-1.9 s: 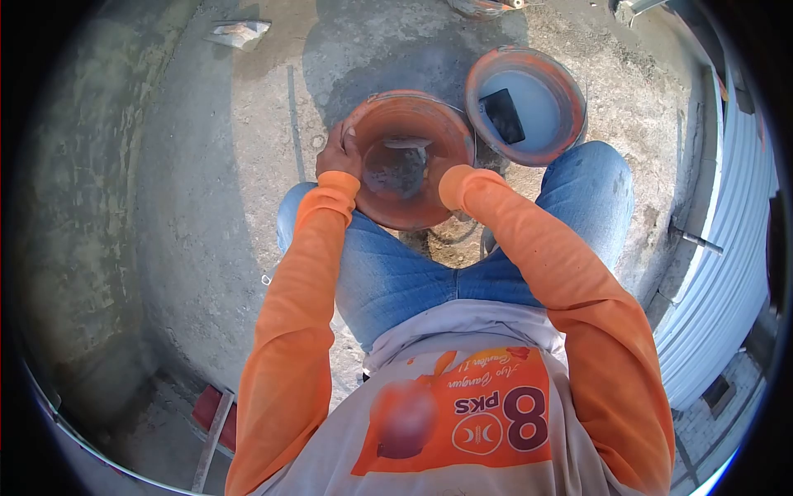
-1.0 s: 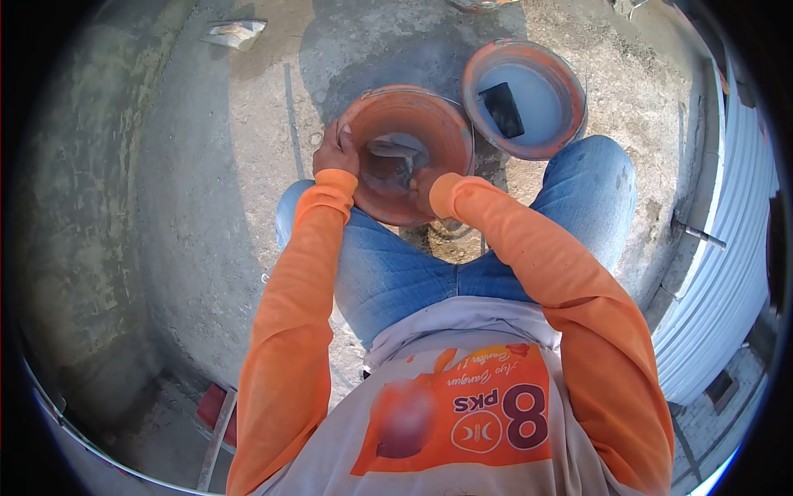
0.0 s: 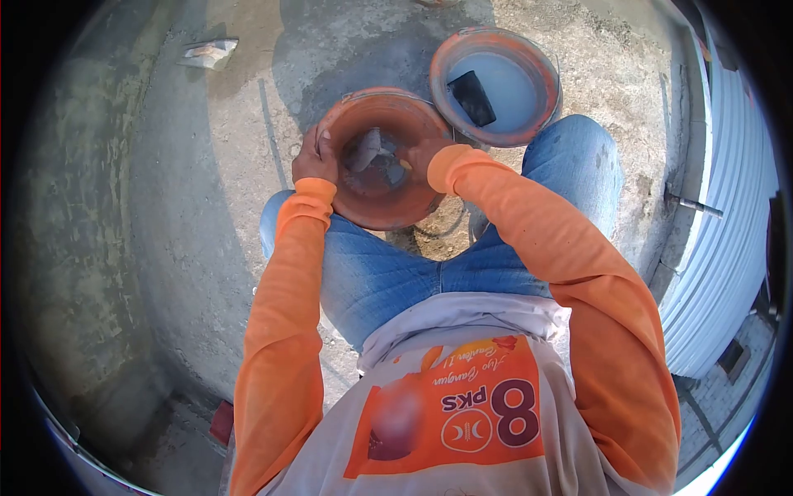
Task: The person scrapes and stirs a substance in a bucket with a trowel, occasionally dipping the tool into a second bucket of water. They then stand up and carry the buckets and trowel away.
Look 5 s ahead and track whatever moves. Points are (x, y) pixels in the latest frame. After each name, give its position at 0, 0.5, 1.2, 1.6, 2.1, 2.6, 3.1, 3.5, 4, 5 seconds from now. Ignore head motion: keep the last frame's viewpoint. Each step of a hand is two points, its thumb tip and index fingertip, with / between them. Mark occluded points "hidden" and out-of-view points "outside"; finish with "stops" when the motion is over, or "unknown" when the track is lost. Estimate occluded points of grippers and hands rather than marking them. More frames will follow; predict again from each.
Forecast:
metal trowel with wooden handle: (382, 153) (386, 171) (392, 185) (390, 177) (387, 149) (386, 171) (386, 167) (391, 186) (397, 142) (394, 159)
right hand: (422, 179)/(407, 166) (427, 176)/(419, 173) (419, 192)/(417, 183) (412, 189)/(418, 185) (407, 177)/(409, 175) (409, 188)/(412, 185) (407, 178)/(407, 176) (415, 186)/(415, 179) (415, 173)/(416, 171) (415, 182)/(417, 179)

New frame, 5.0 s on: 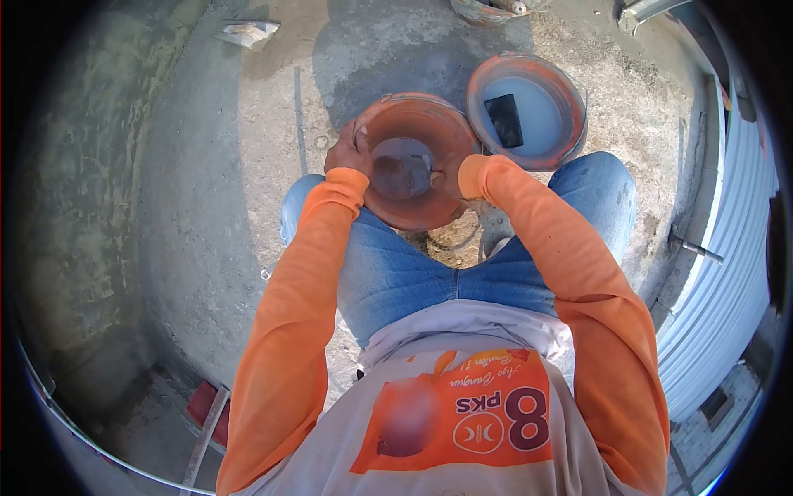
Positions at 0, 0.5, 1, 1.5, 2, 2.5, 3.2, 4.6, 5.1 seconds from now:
metal trowel with wooden handle: (425, 165) (431, 153) (422, 151) (409, 163) (431, 187) (407, 163) (405, 167) (422, 161) (436, 190)
right hand: (442, 191)/(443, 188) (445, 184)/(450, 180) (425, 184)/(434, 178) (438, 200)/(438, 190) (466, 193)/(457, 188) (437, 186)/(431, 174) (440, 192)/(438, 184) (461, 191)/(458, 183) (461, 196)/(455, 189)

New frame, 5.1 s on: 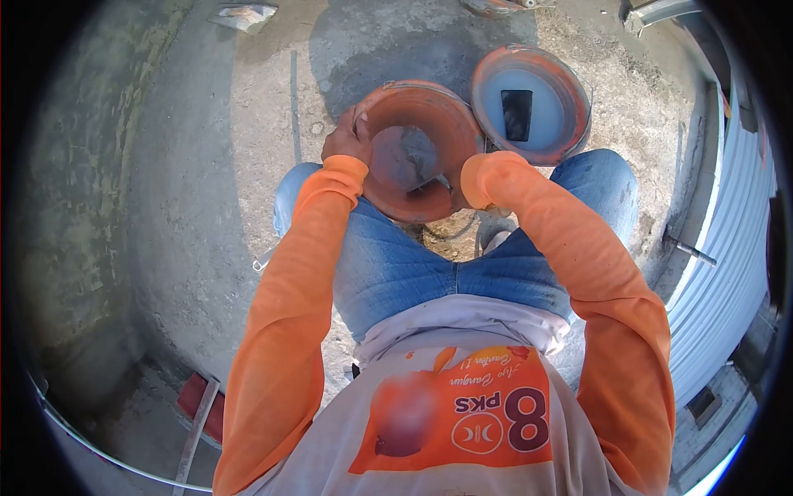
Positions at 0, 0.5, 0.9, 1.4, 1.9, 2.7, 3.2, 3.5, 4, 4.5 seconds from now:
metal trowel with wooden handle: (437, 181) (436, 172) (439, 151) (431, 162) (436, 178) (428, 137) (431, 159) (436, 154) (433, 177) (429, 135)
right hand: (464, 188)/(457, 180) (473, 203)/(470, 196) (458, 186)/(462, 179) (465, 196)/(463, 185) (463, 186)/(455, 180) (458, 178)/(453, 171) (464, 182)/(460, 172) (460, 188)/(459, 177) (459, 191)/(460, 178) (456, 179)/(451, 170)

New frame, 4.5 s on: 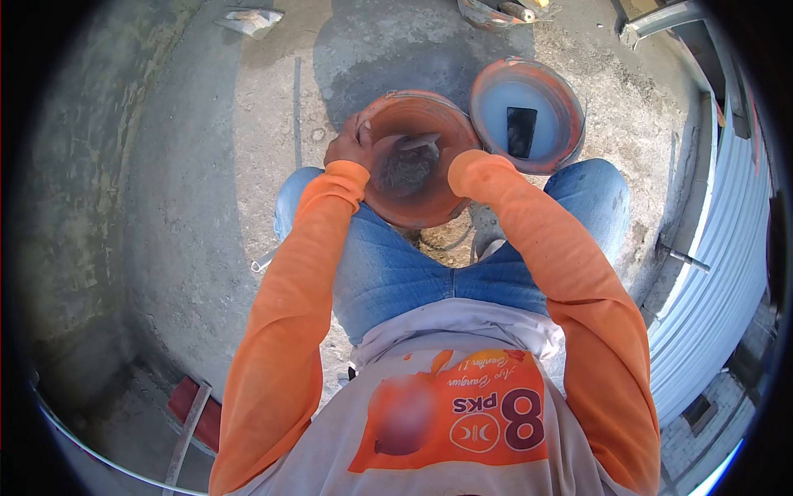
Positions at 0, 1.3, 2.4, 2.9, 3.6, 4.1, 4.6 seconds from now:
orange bucket with wire handle: (415, 159) (404, 140) (404, 145) (403, 141) (390, 121) (369, 116) (362, 118)
metal trowel with wooden handle: (429, 143) (486, 130) (451, 186) (447, 192) (469, 147) (475, 152) (472, 147)
left hand: (367, 123)/(357, 114) (374, 117)/(364, 122) (403, 126)/(390, 121) (406, 120)/(394, 115) (380, 75)/(362, 81) (338, 74)/(322, 86) (304, 73)/(306, 95)
right hand: (455, 185)/(450, 178) (494, 175)/(493, 160) (458, 212)/(467, 208) (457, 203)/(461, 197) (474, 186)/(477, 174) (462, 172)/(464, 177) (450, 172)/(453, 173)

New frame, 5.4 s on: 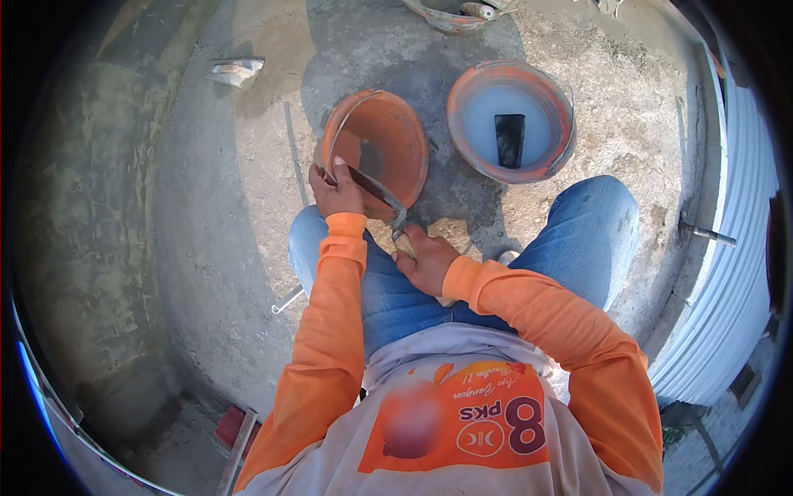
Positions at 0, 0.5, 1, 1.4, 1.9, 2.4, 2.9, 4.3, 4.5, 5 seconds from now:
orange bucket with wire handle: (373, 153) (352, 142) (352, 139) (349, 137) (302, 132) (232, 87) (374, 109) (296, 102) (341, 123) (287, 82)
metal trowel with wooden handle: (396, 211) (431, 173) (416, 205) (468, 157) (552, 117) (540, 126) (526, 147) (561, 143) (548, 128) (557, 147)
left hand: (339, 159)/(313, 162) (299, 129)/(299, 144) (298, 121)/(296, 138) (300, 128)/(294, 140) (308, 101)/(302, 81) (306, 67)/(302, 47) (339, 99)/(327, 83) (242, 74)/(244, 50) (258, 101)/(254, 83) (226, 92)/(230, 86)
right hand: (403, 256)/(412, 232) (436, 225)/(444, 209) (432, 235)/(438, 215) (474, 199)/(481, 178) (536, 146)/(534, 145) (531, 138)/(520, 148) (514, 154)/(514, 165) (547, 161)/(538, 168) (536, 154)/(543, 163) (521, 198)/(545, 198)

